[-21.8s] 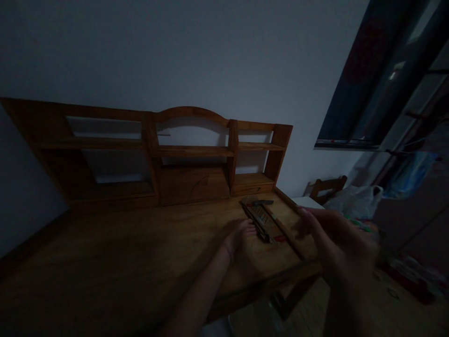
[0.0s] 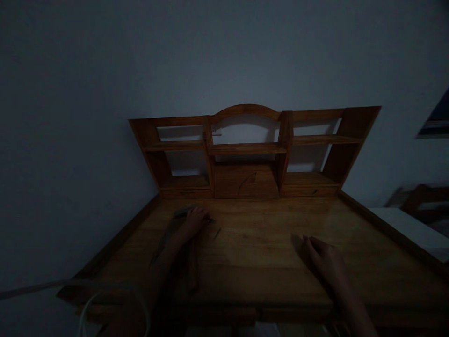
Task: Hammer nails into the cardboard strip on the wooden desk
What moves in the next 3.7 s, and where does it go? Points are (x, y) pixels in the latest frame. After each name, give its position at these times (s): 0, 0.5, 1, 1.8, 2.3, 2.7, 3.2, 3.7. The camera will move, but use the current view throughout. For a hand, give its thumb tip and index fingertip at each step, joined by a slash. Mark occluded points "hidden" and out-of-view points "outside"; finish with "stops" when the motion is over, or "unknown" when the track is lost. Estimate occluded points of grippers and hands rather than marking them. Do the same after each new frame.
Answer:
left hand: (207, 220)/(208, 217) (213, 229)/(213, 218) unknown

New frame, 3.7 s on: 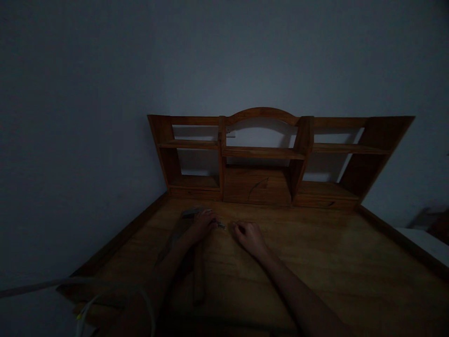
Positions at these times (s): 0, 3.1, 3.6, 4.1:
wooden-handled hammer: (199, 257) (198, 240) (229, 223) (300, 218)
brown cardboard strip with red ends: (176, 241) hidden hidden (230, 237)
right hand: (236, 225)/(234, 231) (195, 241)/(192, 252) (232, 242)/(233, 237) (311, 238)/(307, 230)

